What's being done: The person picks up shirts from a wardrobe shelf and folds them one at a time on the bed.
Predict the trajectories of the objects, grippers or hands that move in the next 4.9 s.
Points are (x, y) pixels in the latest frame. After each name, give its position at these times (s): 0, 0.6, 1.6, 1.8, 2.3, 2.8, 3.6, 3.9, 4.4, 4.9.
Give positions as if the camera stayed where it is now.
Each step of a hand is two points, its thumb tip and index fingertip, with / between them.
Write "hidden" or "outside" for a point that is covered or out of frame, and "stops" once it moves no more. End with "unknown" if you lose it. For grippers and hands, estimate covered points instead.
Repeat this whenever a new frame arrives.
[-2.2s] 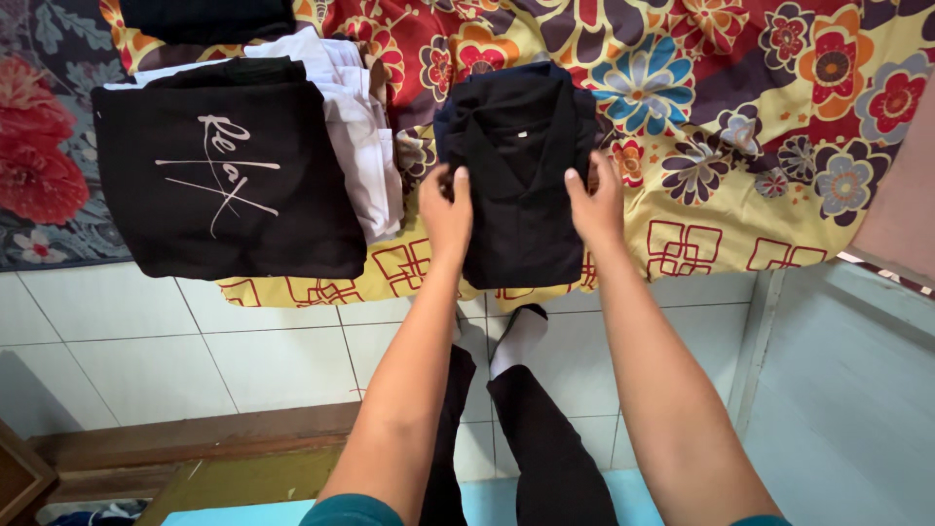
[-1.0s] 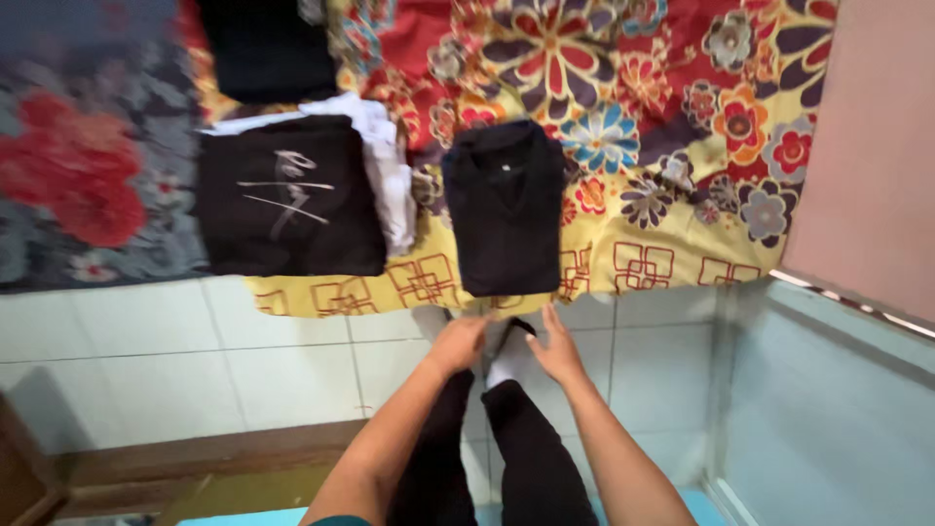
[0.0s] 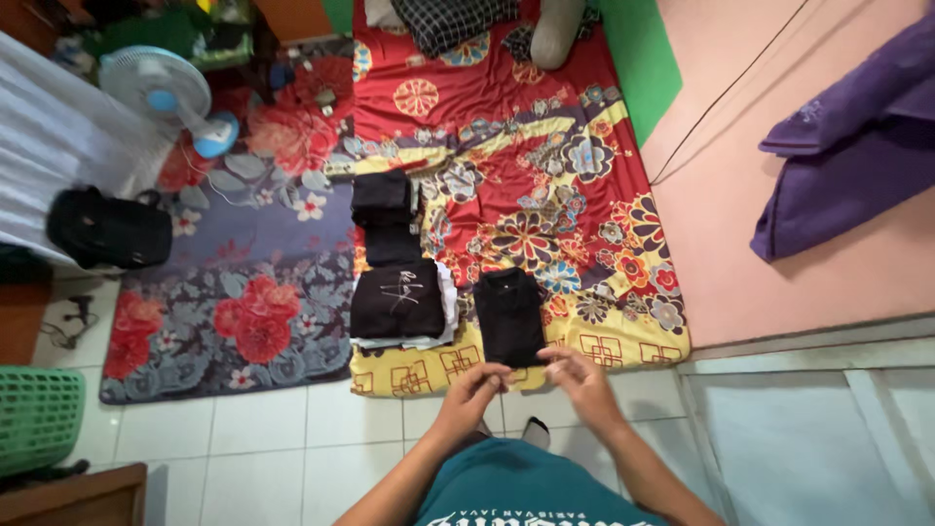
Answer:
left hand: (497, 381)/(508, 374) (501, 384)/(516, 368) (473, 417)/(481, 402) (421, 426)/(429, 410) (312, 439)/(322, 422) (256, 464)/(266, 447) (298, 414)/(284, 393) (312, 406)/(301, 387) (301, 412)/(292, 393) (189, 435)/(190, 415)
right hand: (551, 369)/(542, 356) (577, 386)/(565, 367) (518, 387)/(505, 383) (467, 391)/(456, 390) (360, 409)/(353, 408) (303, 442)/(295, 443) (350, 358)/(343, 365) (364, 345)/(356, 352) (336, 354)/(330, 364) (236, 372)/(233, 382)

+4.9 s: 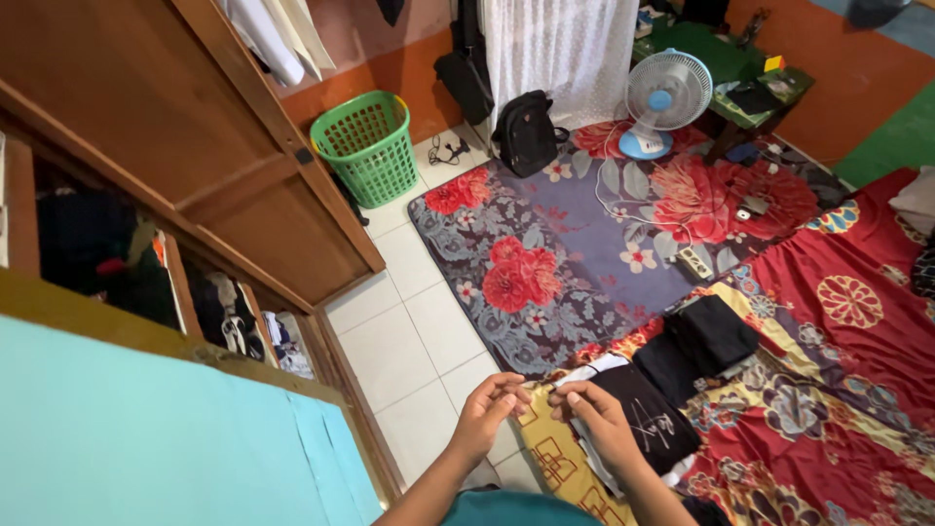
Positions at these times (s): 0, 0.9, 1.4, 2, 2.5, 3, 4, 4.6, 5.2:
left hand: (511, 395)/(521, 380) (422, 354)/(433, 344) (401, 336)/(411, 325) (391, 261)/(399, 252) (413, 226)/(417, 218) (420, 219)/(424, 215) (340, 227)/(346, 219) (268, 261)/(270, 252) (242, 239)/(238, 227)
right hand: (573, 396)/(559, 392) (463, 341)/(454, 338) (452, 321)/(443, 321) (445, 238)/(437, 243) (451, 195)/(444, 203) (450, 189)/(441, 198) (366, 195)/(360, 206) (285, 229)/(284, 242) (255, 203)/(262, 217)

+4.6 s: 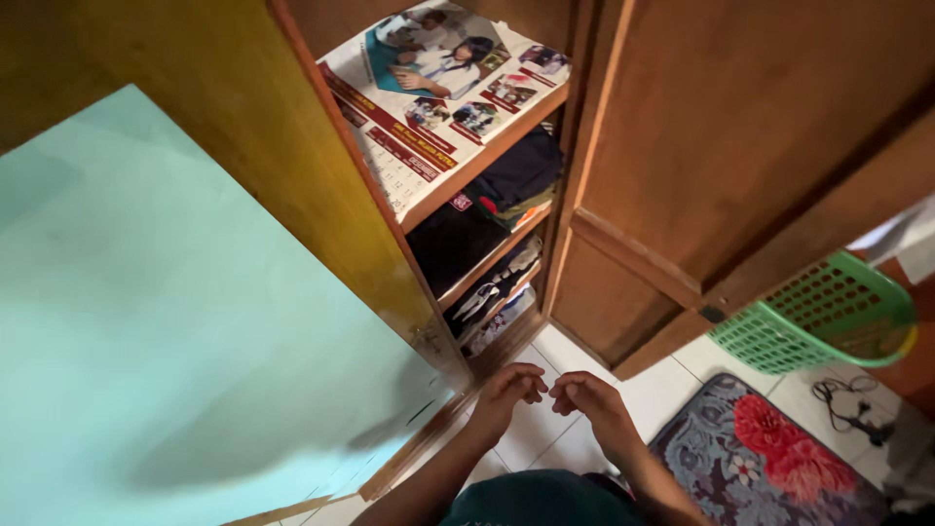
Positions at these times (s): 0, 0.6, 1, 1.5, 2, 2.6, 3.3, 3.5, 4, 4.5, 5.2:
left hand: (527, 379)/(541, 373) (550, 327)/(564, 315) (536, 267)/(532, 250) (593, 358)/(556, 324) (575, 358)/(549, 316) (496, 358)/(492, 322) (479, 339)/(484, 314) (483, 326)/(485, 301) (478, 291)/(466, 276) (458, 293)/(447, 282) (443, 291)/(433, 279)
right hand: (573, 387)/(559, 387) (598, 327)/(586, 336) (607, 290)/(590, 296) (619, 296)/(597, 304) (634, 304)/(608, 306) (576, 301)/(560, 306) (545, 293)/(532, 300) (548, 280)/(534, 288) (529, 254)/(518, 256) (507, 246)/(491, 247) (499, 231)/(486, 223)

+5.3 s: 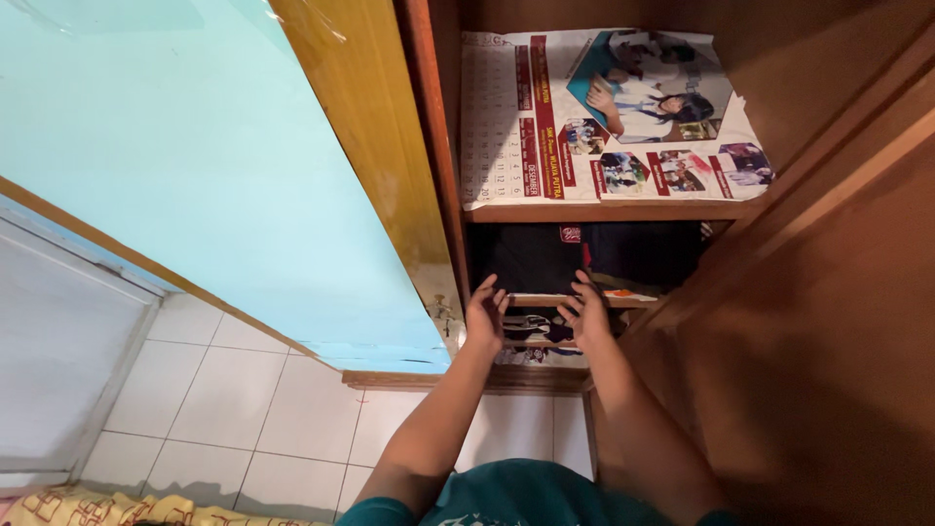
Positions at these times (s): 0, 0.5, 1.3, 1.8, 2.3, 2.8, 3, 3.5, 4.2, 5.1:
stack of folded black shirts with red logo patch: (532, 256) (532, 256) (533, 256) (531, 265) (532, 269) (532, 286) (532, 290) (530, 297) (530, 302) (531, 317)
left hand: (488, 287)/(494, 273) (498, 284)/(496, 264) (496, 295)/(491, 272) (488, 313)/(486, 289) (483, 304)/(487, 300) (489, 346)/(481, 326) (483, 350)/(467, 330) (483, 340)/(485, 328) (488, 331)/(477, 311) (492, 332)/(493, 323)
right hand: (577, 285)/(578, 271) (586, 284)/(583, 274) (565, 291)/(571, 281) (571, 310)/(574, 296) (583, 312)/(587, 296) (582, 350)/(593, 335) (584, 356)/(592, 335) (581, 349)/(577, 339) (573, 342)/(579, 317) (581, 329)/(570, 326)

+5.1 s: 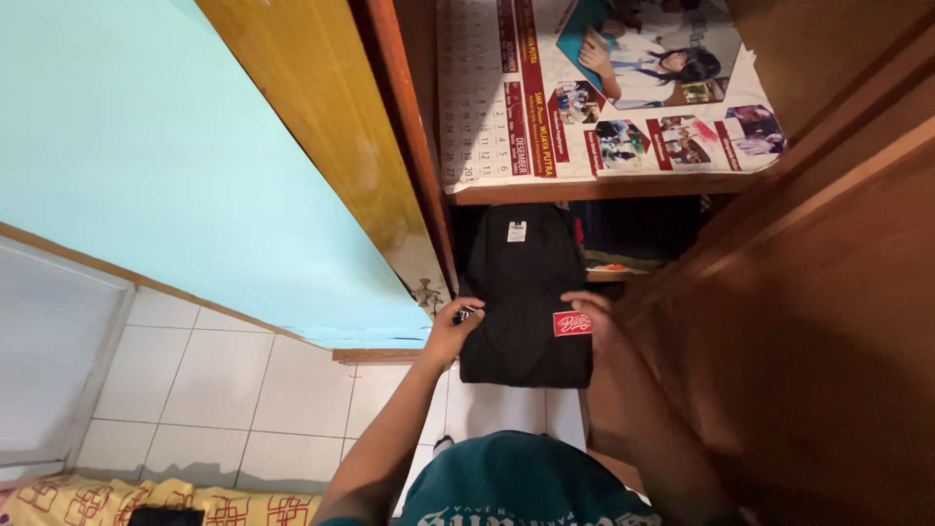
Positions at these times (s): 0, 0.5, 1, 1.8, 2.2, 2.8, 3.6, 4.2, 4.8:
stack of folded black shirts with red logo patch: (523, 298) (526, 288) (525, 295) (520, 333) (478, 344) (415, 373) (375, 424) outside outside
left hand: (483, 315)/(483, 305) (489, 293)/(490, 273) (476, 291)/(489, 272) (464, 342)/(465, 299) (411, 360)/(422, 337) (348, 402)/(348, 375) (328, 498)/(303, 470) outside outside
right hand: (575, 306)/(563, 303) (583, 279)/(570, 261) (584, 277)/(562, 266) (586, 347)/(573, 314) (545, 370)/(541, 324) (479, 370)/(463, 331) (439, 385)/(408, 355) (333, 492)/(305, 471) outside

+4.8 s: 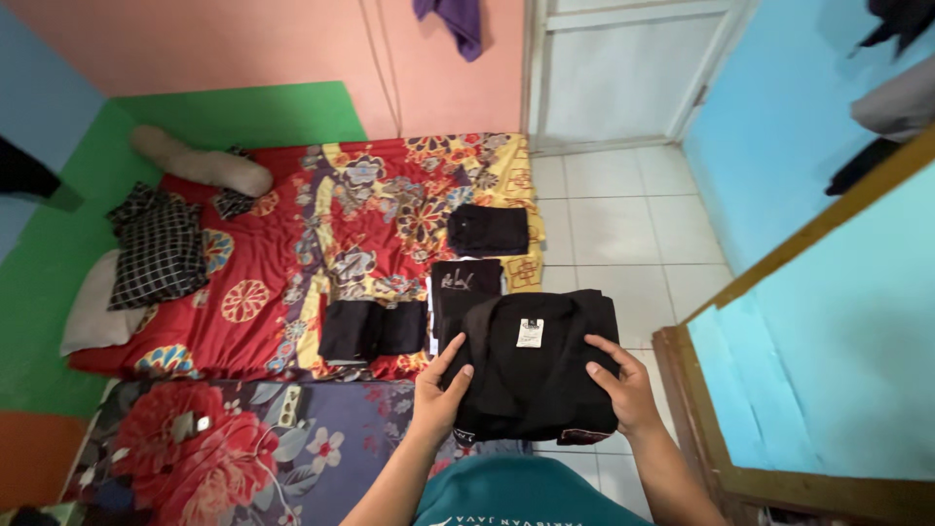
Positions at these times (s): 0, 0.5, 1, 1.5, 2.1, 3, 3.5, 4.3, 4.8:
stack of folded black shirts with red logo patch: (532, 367) (485, 361) (511, 361) (584, 352) (666, 358) (662, 323) (608, 258) (540, 208) (539, 211)
left hand: (471, 369)/(464, 336) (424, 364)/(423, 335) (450, 364)/(450, 334) (518, 360)/(513, 330) (603, 368)/(596, 338) (601, 328)/(595, 302) (553, 263)/(550, 239) (487, 213)/(484, 192) (490, 212)/(486, 193)
right hand: (589, 367)/(585, 341) (545, 358)/(539, 335) (569, 357)/(562, 334) (638, 345)/(629, 323) (722, 353)/(713, 330) (713, 321)/(706, 300) (656, 258)/(653, 244) (587, 207)/(589, 192) (585, 209)/(585, 196)

